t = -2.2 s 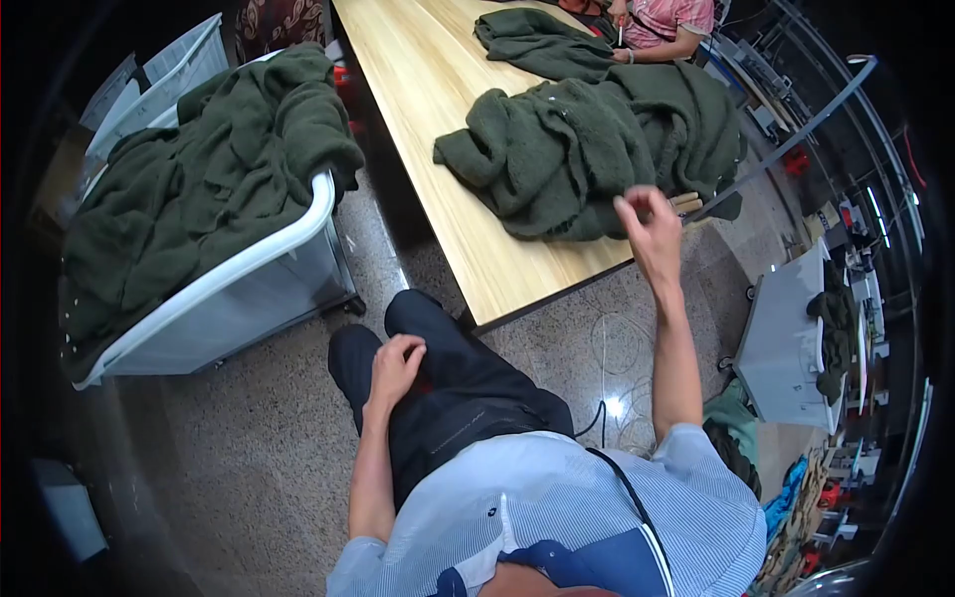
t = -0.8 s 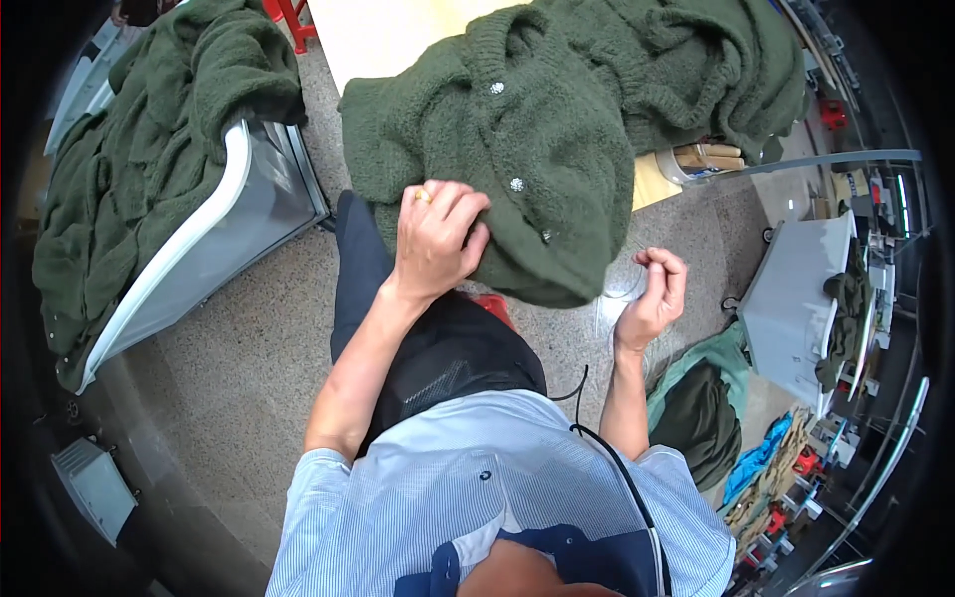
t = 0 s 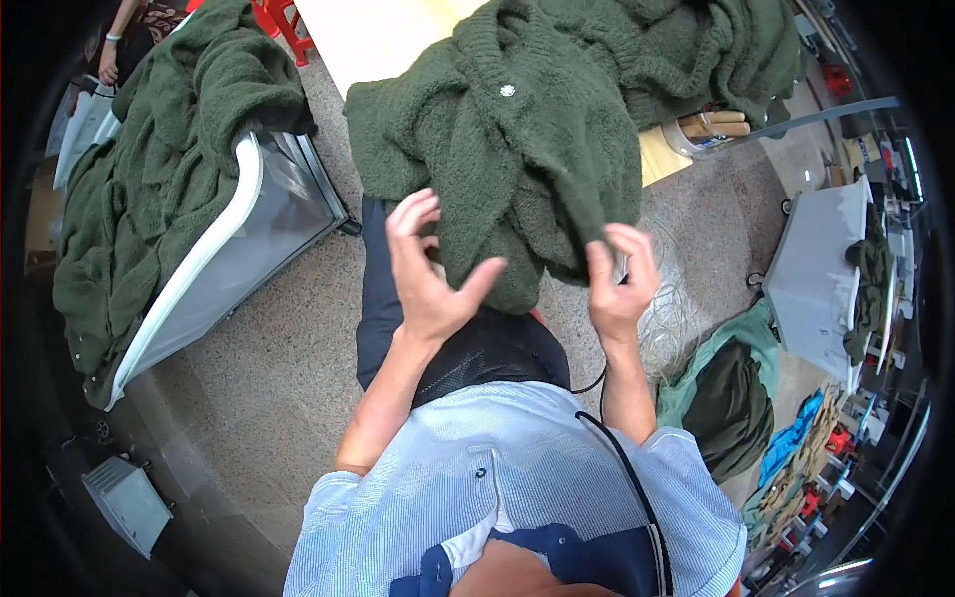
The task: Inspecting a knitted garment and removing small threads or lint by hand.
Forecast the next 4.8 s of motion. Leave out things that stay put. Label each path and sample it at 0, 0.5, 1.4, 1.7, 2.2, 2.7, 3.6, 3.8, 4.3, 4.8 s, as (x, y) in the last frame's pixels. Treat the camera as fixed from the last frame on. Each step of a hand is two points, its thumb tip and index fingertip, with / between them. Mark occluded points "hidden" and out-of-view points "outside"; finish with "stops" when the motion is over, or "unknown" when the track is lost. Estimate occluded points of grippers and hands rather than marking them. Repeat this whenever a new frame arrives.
dark green knitted cardigan with silver buttons: (507, 149) (496, 151) (504, 140) (504, 136) (508, 149) (501, 156) (495, 160) (493, 159) (487, 156) (486, 155)
left hand: (494, 253)/(434, 199) (424, 229)/(419, 212) (523, 203)/(509, 170) (536, 205)/(509, 146) (496, 207)/(494, 183) (463, 196)/(466, 185) (466, 200)/(467, 185) (464, 202)/(459, 193) (453, 187)/(456, 179) (464, 203)/(455, 189)
right hand: (596, 241)/(606, 229) (523, 252)/(544, 208) (575, 150)/(572, 136) (559, 203)/(554, 176) (545, 207)/(547, 191) (526, 207)/(530, 186) (511, 209)/(513, 198) (510, 209)/(515, 202) (489, 198)/(493, 195) (483, 199)/(485, 202)

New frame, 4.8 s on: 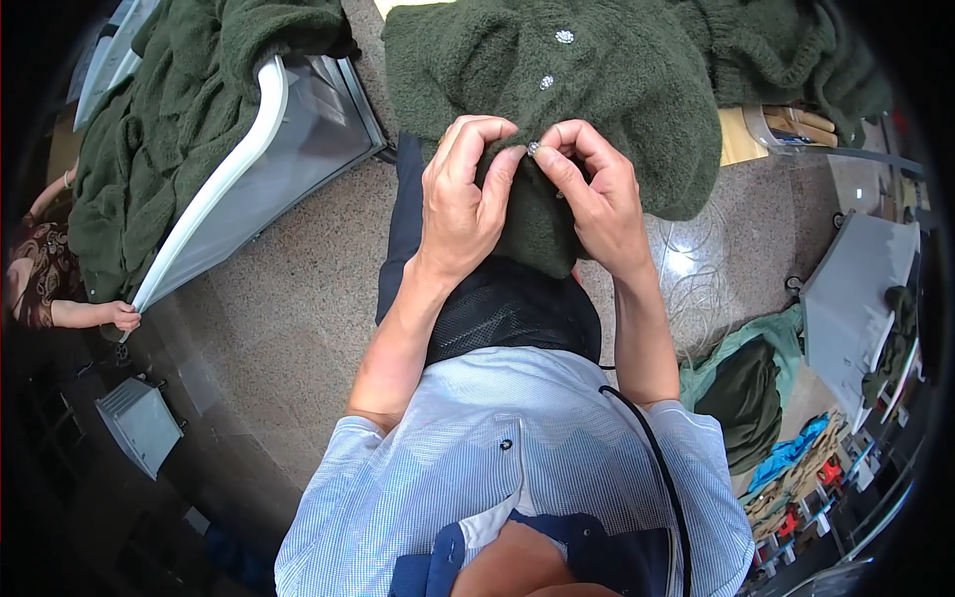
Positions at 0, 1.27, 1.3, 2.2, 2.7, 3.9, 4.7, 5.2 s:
dark green knitted cardigan with silver buttons: (549, 99) (549, 102) (548, 103) (547, 103) (552, 95) (527, 84) (528, 86) (534, 90)
left hand: (516, 150)/(507, 133) (519, 161)/(533, 144) (520, 159)/(534, 143) (513, 138)/(521, 128) (514, 138)/(521, 120) (491, 127)/(494, 118) (493, 105)/(495, 83) (485, 96)/(499, 84)
right hand: (540, 150)/(541, 152) (551, 131)/(560, 140) (555, 126)/(564, 135) (555, 135)/(564, 117) (554, 131)/(566, 116) (536, 116)/(514, 104) (516, 144)/(541, 120) (557, 111)/(546, 86)

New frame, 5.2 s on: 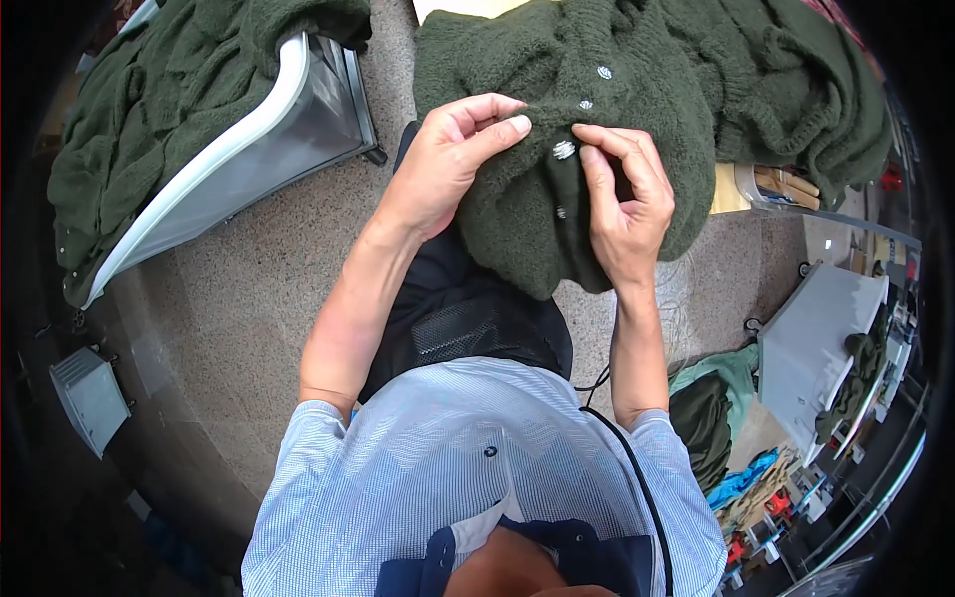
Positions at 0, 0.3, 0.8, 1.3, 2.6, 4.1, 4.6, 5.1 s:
left hand: (525, 122)/(537, 113) (536, 131)/(549, 123) (541, 149)/(555, 133) (535, 150)/(553, 138) (541, 159)/(530, 148) (544, 177)/(540, 151) (542, 166)/(546, 151) (525, 146)/(524, 138)
right hand: (586, 150)/(582, 125) (551, 146)/(565, 90) (563, 142)/(563, 134) (558, 132)/(559, 130) (564, 169)/(566, 163) (570, 169)/(585, 128) (566, 164)/(560, 142) (544, 171)/(543, 149)

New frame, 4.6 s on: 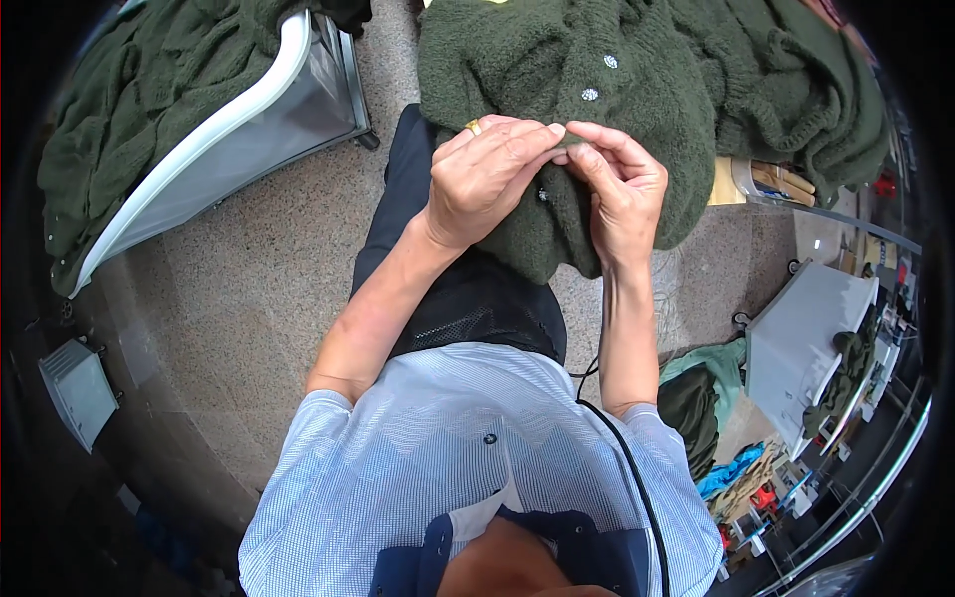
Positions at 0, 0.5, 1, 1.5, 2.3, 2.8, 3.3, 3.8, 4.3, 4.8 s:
left hand: (549, 148)/(556, 132) (533, 128)/(535, 119) (515, 181)/(513, 153) (514, 177)/(512, 164) (529, 183)/(526, 163) (536, 181)/(533, 169) (546, 173)/(539, 157) (546, 173)/(541, 161) (554, 184)/(544, 168) (547, 188)/(539, 172)
right hand: (573, 147)/(567, 126) (551, 153)/(551, 132) (553, 199)/(576, 169) (583, 200)/(590, 171) (553, 184)/(542, 149) (558, 158)/(559, 148) (549, 158)/(554, 149) (552, 174)/(557, 148) (568, 190)/(575, 178) (569, 201)/(579, 177)

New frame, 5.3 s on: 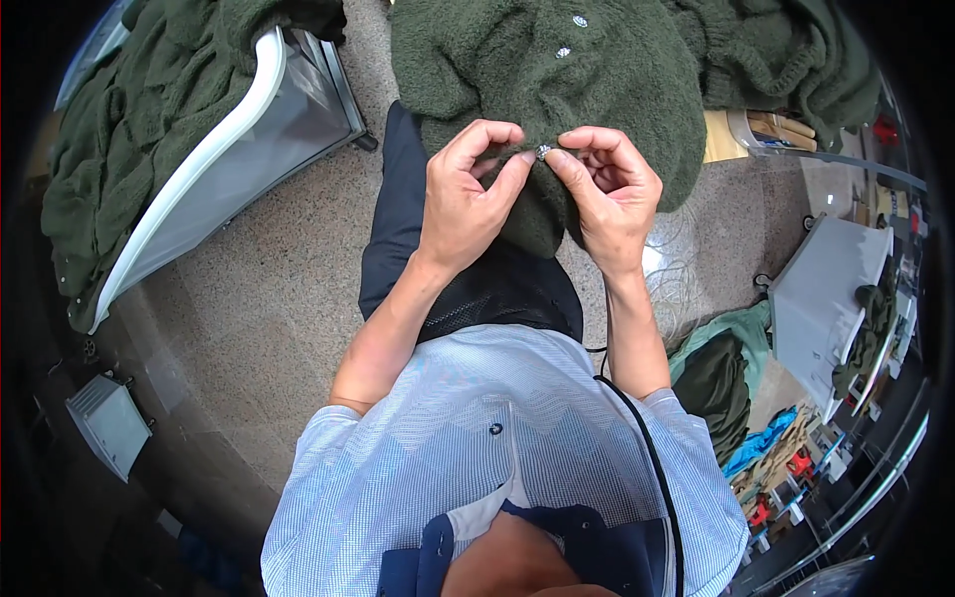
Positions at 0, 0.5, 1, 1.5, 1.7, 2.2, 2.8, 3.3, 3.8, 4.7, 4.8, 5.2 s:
dark green knitted cardigan with silver buttons: (552, 93) (548, 85) (543, 81) stops
left hand: (527, 155)/(520, 142) (519, 159)/(509, 139) (511, 150)/(515, 134) (509, 166)/(528, 142) (513, 161)/(528, 140) (518, 140)/(508, 128) (490, 112)/(504, 96) (511, 120)/(513, 106) (504, 121)/(493, 111) (506, 109)/(498, 104) (506, 112)/(498, 107) (499, 109)/(490, 88)
right hand: (550, 158)/(561, 136) (539, 148)/(550, 137) (533, 144)/(538, 133) (533, 119)/(558, 121) (537, 117)/(561, 109) (536, 124)/(562, 116) (528, 131)/(516, 96) (544, 124)/(530, 100) (534, 120)/(524, 106) (519, 130)/(536, 97) (515, 129)/(533, 96) (533, 115)/(546, 92)

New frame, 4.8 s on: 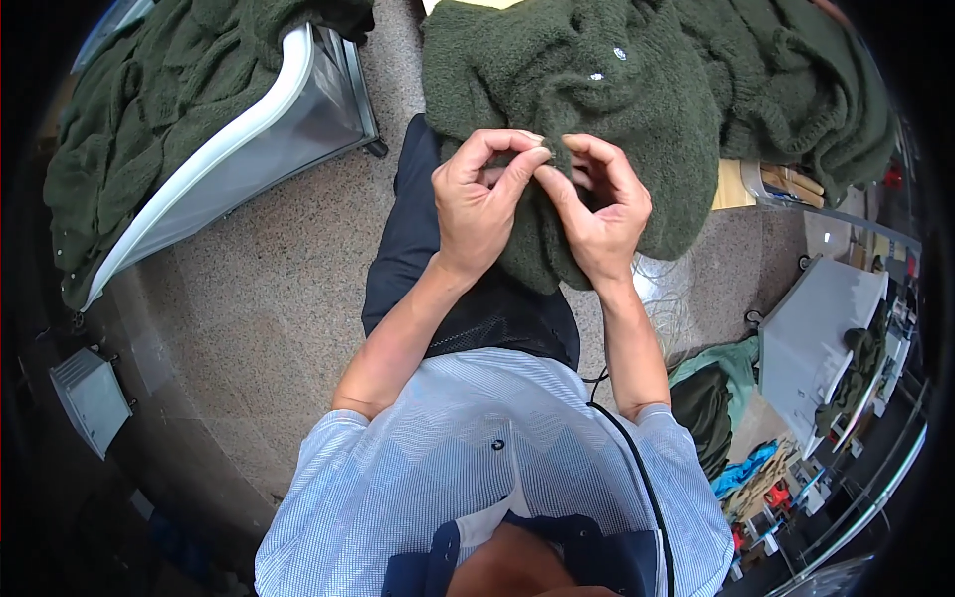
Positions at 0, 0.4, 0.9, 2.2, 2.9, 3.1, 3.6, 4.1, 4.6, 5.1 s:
left hand: (537, 152)/(530, 146) (531, 148)/(524, 125) (535, 156)/(530, 126) (560, 173)/(533, 136) (564, 175)/(536, 143) (561, 172)/(532, 144) (557, 175)/(530, 144) (551, 182)/(548, 156) (539, 182)/(547, 159) (540, 178)/(545, 148)
right hand: (543, 169)/(564, 138) (563, 158)/(579, 137) (558, 169)/(561, 150) (590, 182)/(597, 161) (587, 176)/(602, 154) (580, 176)/(590, 154) (575, 170)/(586, 156) (568, 173)/(562, 140) (571, 175)/(570, 158) (562, 171)/(566, 161)

